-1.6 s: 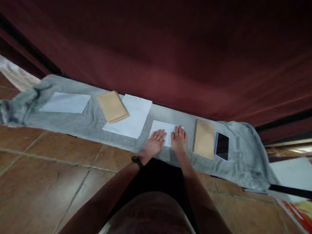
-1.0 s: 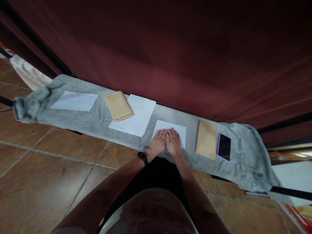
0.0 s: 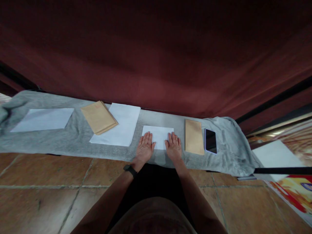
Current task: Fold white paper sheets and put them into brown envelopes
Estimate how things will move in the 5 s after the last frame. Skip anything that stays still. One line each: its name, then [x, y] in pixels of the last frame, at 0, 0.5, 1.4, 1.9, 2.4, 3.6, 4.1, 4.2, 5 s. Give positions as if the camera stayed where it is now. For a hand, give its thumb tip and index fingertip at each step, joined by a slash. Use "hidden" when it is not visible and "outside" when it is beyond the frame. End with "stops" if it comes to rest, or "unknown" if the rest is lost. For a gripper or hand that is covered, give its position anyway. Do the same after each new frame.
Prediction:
left hand: [154, 143]/[151, 135] [163, 137]/[161, 129] [154, 136]/[154, 128] [155, 135]/[152, 127] [150, 137]/[146, 129] [150, 147]/[147, 137] [150, 149]/[149, 139] [155, 153]/[157, 142] [148, 150]/[144, 140]
right hand: [167, 142]/[170, 134] [166, 142]/[169, 134] [156, 136]/[157, 130] [164, 134]/[166, 128] [169, 135]/[173, 129] [163, 147]/[167, 138] [166, 147]/[170, 139] [160, 150]/[162, 141] [168, 150]/[175, 142]

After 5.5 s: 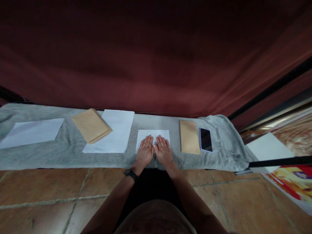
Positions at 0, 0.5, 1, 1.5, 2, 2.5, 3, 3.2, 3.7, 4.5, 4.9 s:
left hand: [152, 147]/[153, 137] [145, 145]/[141, 136] [153, 141]/[153, 134] [150, 138]/[149, 131] [147, 138]/[143, 131] [151, 146]/[151, 137] [148, 147]/[145, 138] [159, 149]/[159, 141] [165, 140]/[166, 133] [155, 152]/[155, 142] [148, 149]/[147, 141]
right hand: [155, 146]/[156, 138] [163, 144]/[167, 136] [154, 139]/[154, 134] [157, 137]/[159, 131] [164, 137]/[167, 131] [155, 147]/[155, 140] [160, 152]/[163, 143] [161, 153]/[163, 143] [160, 152]/[163, 143] [163, 152]/[164, 143] [155, 145]/[156, 138]

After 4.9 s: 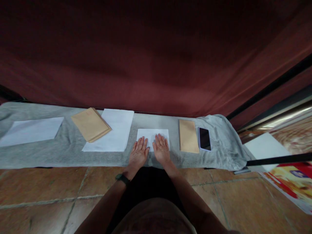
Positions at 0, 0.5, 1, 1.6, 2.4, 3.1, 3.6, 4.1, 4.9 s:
left hand: [148, 149]/[146, 140] [149, 149]/[147, 140] [150, 149]/[147, 140] [149, 149]/[147, 140] [150, 150]/[149, 141] [149, 150]/[150, 141] [146, 150]/[142, 141] [160, 143]/[156, 135] [140, 146]/[137, 138]
right hand: [154, 144]/[156, 137] [154, 137]/[157, 130] [163, 137]/[167, 130] [152, 151]/[154, 143] [162, 155]/[167, 145] [158, 157]/[158, 148] [162, 157]/[166, 147] stops

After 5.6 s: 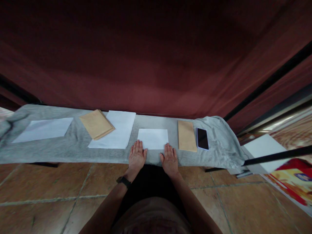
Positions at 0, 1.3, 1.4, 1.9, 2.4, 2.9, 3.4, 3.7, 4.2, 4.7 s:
left hand: [145, 150]/[141, 142] [144, 143]/[142, 144] [140, 140]/[142, 143] [147, 147]/[146, 143] [144, 143]/[138, 132] [142, 142]/[140, 131] [141, 143]/[142, 135] [150, 149]/[151, 141] [152, 156]/[148, 145] [145, 155]/[140, 146]
right hand: [161, 154]/[165, 146] [154, 150]/[153, 141] [154, 147]/[152, 141] [162, 139]/[158, 139] [168, 148]/[171, 144] [166, 149]/[164, 144] [155, 153]/[156, 146] [156, 154]/[156, 145] [156, 154]/[159, 145] [163, 155]/[167, 146]

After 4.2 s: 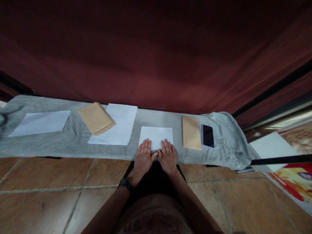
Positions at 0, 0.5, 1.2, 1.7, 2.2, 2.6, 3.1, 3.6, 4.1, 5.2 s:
left hand: [155, 153]/[151, 142] [148, 152]/[143, 142] [155, 149]/[157, 139] [149, 146]/[145, 137] [154, 143]/[153, 134] [154, 140]/[153, 132] [147, 139]/[144, 131] [155, 137]/[156, 130] [152, 136]/[150, 128] [157, 135]/[155, 127]
right hand: [160, 151]/[162, 142] [166, 153]/[171, 143] [158, 148]/[159, 140] [165, 147]/[169, 138] [161, 141]/[163, 134] [157, 140]/[159, 133] [167, 138]/[171, 131] [156, 135]/[156, 130] [162, 134]/[164, 128] [167, 135]/[170, 128]

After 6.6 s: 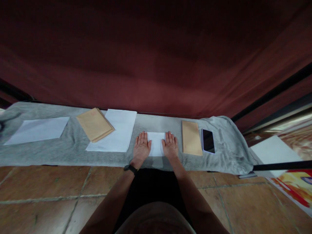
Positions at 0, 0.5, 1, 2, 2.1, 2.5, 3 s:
left hand: [149, 142]/[146, 133] [151, 148]/[147, 138] [154, 153]/[150, 144] [157, 152]/[158, 143] [158, 149]/[159, 141] [161, 140]/[161, 133] [159, 160]/[162, 151]
right hand: [164, 141]/[167, 134] [166, 142]/[169, 135] [166, 142]/[169, 135] [157, 161]/[155, 153] [157, 162]/[155, 155] [160, 159]/[157, 152] [164, 156]/[162, 148]

